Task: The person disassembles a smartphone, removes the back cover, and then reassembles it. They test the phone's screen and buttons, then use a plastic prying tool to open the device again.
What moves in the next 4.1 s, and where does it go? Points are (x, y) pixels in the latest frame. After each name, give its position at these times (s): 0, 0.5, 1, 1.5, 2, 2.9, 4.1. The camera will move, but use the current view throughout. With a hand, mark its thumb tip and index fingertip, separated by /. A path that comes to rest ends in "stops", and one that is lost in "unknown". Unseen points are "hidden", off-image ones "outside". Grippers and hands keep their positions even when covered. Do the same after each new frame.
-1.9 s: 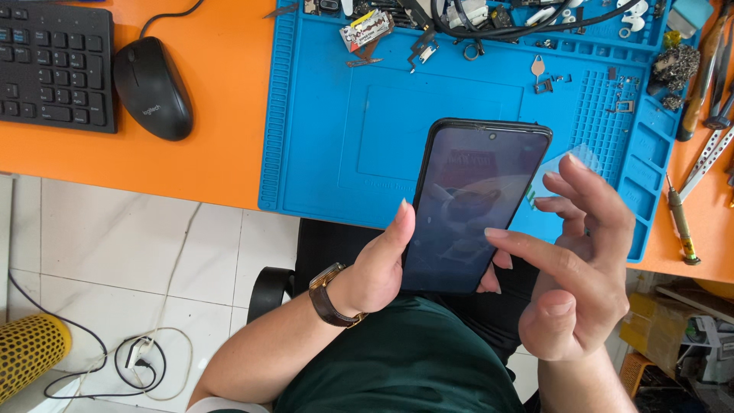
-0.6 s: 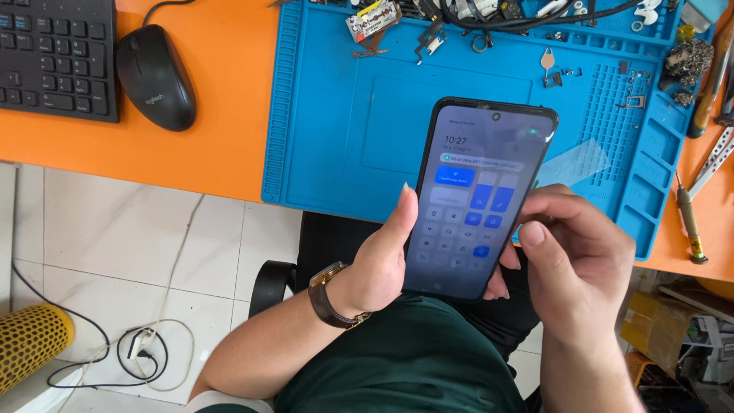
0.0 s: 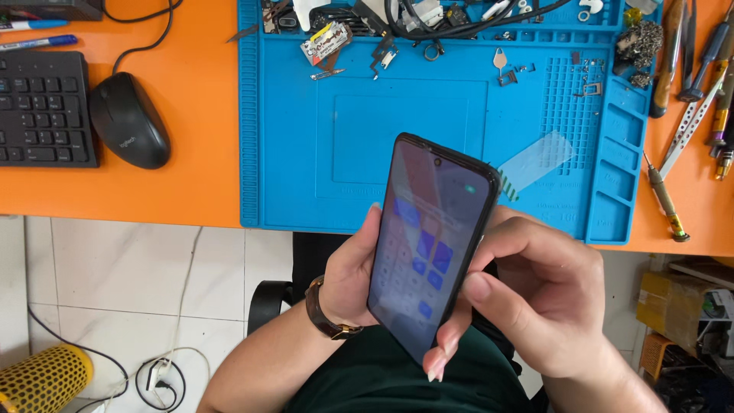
black Tecno smartphone: (431, 247) (438, 252) (439, 248) (440, 252) (443, 252) stops
left hand: (374, 213)/(482, 267) (383, 216)/(483, 280) (386, 215)/(487, 274) (384, 217)/(486, 270) (385, 221)/(494, 266) (391, 218)/(502, 269) (389, 222)/(448, 215)
right hand: (474, 282)/(470, 280) (472, 288)/(476, 297) (474, 283)/(475, 294) (477, 291)/(475, 296) (484, 292)/(483, 295) (488, 292)/(492, 300) (484, 292)/(485, 296)

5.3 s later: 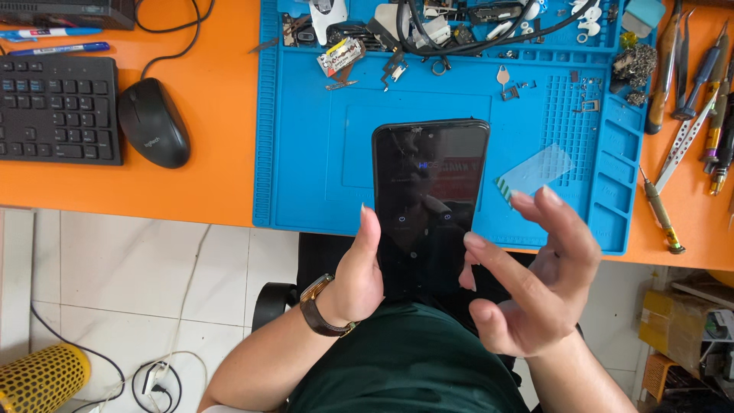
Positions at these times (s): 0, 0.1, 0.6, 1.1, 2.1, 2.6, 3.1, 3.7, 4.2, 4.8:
black Tecno smartphone: (427, 209) (432, 212) (423, 211) (348, 178) (191, 168) (417, 181) (339, 140) (316, 118) (281, 126) (292, 157)
clear plastic film with green striped tab: (533, 173) (533, 173) (533, 173) (533, 173) (658, 277) (617, 267) (509, 262) (477, 263) hidden hidden
left hand: (359, 228)/(377, 187) (374, 239)/(380, 199) (358, 222)/(450, 238) (295, 192)/(404, 198) (152, 200)/(258, 191) (370, 173)/(456, 203) (294, 150)/(389, 156) (270, 125)/(361, 141) (237, 140)/(326, 150) (254, 167)/(320, 157)
right hand: (487, 319)/(475, 246) (466, 321)/(461, 250) (414, 363)/(400, 288) (536, 215)/(521, 200) (647, 284)/(641, 279) (642, 263)/(639, 255) (515, 270)/(501, 257) (494, 279)/(458, 282) (453, 255)/(431, 265) (663, 235)/(672, 232)

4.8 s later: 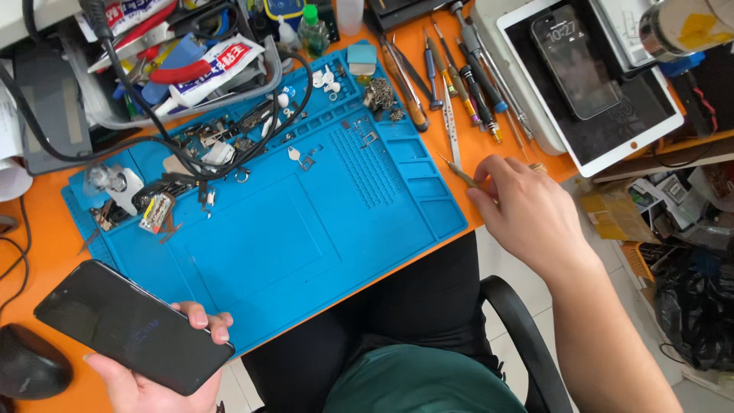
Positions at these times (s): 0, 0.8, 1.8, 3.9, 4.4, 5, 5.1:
black Tecno smartphone: (133, 327) (128, 322) (130, 313) (241, 292) (166, 332) (224, 315) (254, 301)
small olive and yellow screwdriver: (467, 178) (443, 117) stops
left hand: (93, 362)/(165, 308) (145, 328)/(161, 305) (111, 341)/(143, 288) (233, 331)/(193, 315) (117, 355)/(220, 343) (266, 360)/(165, 325) (279, 346)/(169, 344)
right hand: (475, 196)/(483, 187) (437, 165)/(497, 108) (494, 155)/(485, 148) (250, 372)/(244, 360) outside (278, 356)/(269, 298) (297, 329)/(295, 303)

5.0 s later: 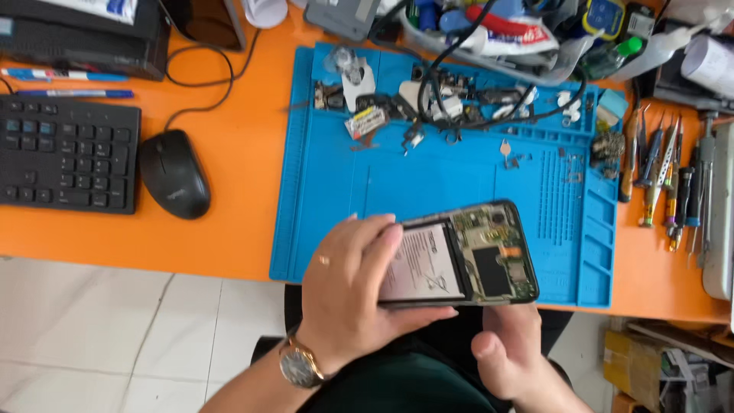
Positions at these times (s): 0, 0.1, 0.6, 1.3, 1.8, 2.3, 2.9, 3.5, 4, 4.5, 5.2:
black Tecno smartphone: (450, 256) (458, 257) (443, 286) (434, 290) (432, 284) (453, 288) (467, 272) (463, 266) (466, 273) (461, 303) (461, 301)
left hand: (448, 316)/(404, 232) (459, 310)/(420, 255) (389, 261)/(459, 281) (392, 290)/(459, 277) (385, 273)/(459, 281) (417, 291)/(472, 297) (429, 296)/(476, 287) (427, 299)/(469, 268) (426, 302)/(475, 282) (415, 297)/(485, 306) (413, 298)/(481, 311)
right hand: (480, 322)/(464, 261) (476, 304)/(464, 277) (475, 297)/(465, 316) (461, 283)/(481, 269) (460, 294)/(471, 285) (449, 294)/(463, 288) (449, 302)/(471, 291) (458, 296)/(468, 292) (456, 300)/(469, 297) (444, 320)/(468, 301) (445, 324)/(459, 316)

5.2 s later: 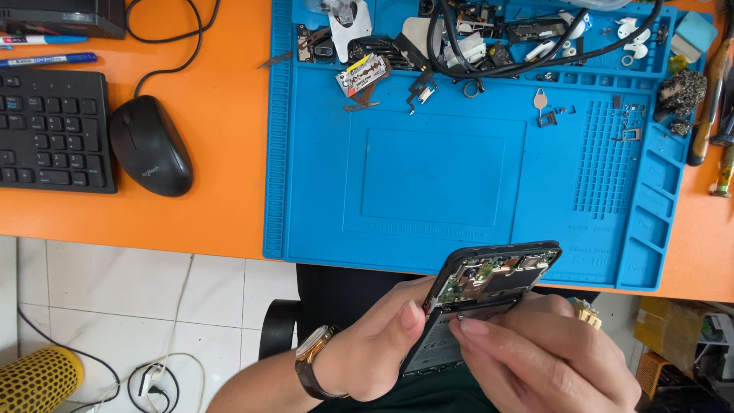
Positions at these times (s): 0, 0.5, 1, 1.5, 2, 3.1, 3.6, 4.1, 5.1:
black Tecno smartphone: (476, 305) (422, 244) (422, 233) (340, 208) (228, 207) (210, 207) (220, 207) (368, 219) (468, 246)
thin grey prying card: (417, 33) (417, 33) (417, 33) (417, 33) (417, 33) (418, 35) (441, 128) (518, 247) (514, 266)
left hand: (414, 309)/(500, 314) (362, 242)/(475, 233) (361, 223)/(464, 214) (286, 209)/(391, 194) (171, 245)/(280, 184) (156, 221)/(249, 179) (161, 233)/(265, 177) (309, 236)/(427, 197) (429, 290)/(485, 219)
right hand: (457, 325)/(472, 322) (513, 300)/(519, 287) (491, 282)/(481, 270) (655, 191)/(654, 167) (540, 180)/(537, 148) (426, 38)/(431, 34) (457, 132)/(464, 117) (523, 297)/(522, 240) (512, 267)/(520, 286)

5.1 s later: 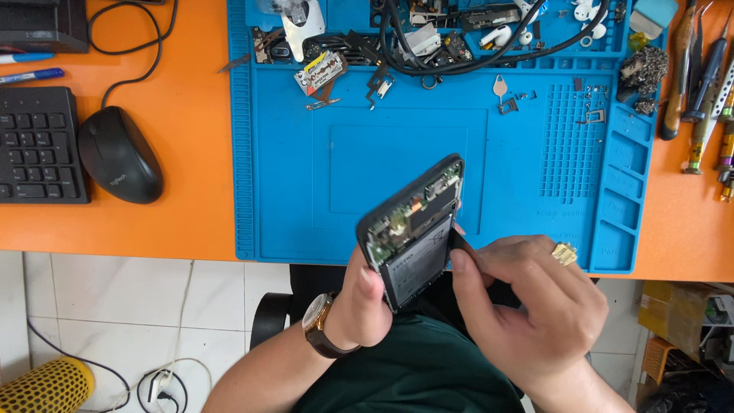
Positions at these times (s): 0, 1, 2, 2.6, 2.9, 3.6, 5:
black Tecno smartphone: (413, 233) (398, 238) (370, 224) (382, 230) (385, 231) (411, 245) (421, 273)
thin grey prying card: (466, 251) (465, 251) (451, 261) (453, 262) (454, 261) (474, 255) (475, 268)
left hand: (366, 278)/(437, 205) (341, 236)/(438, 204) (315, 242)/(428, 203) (322, 223)/(439, 218) (325, 224)/(441, 220) (364, 275)/(435, 215) (363, 260)/(467, 267)
right hand: (463, 252)/(473, 271) (464, 258)/(479, 310) (446, 268)/(443, 266) (446, 282)/(443, 297) (444, 284)/(443, 298) (462, 259)/(468, 278) (479, 281)/(472, 271)

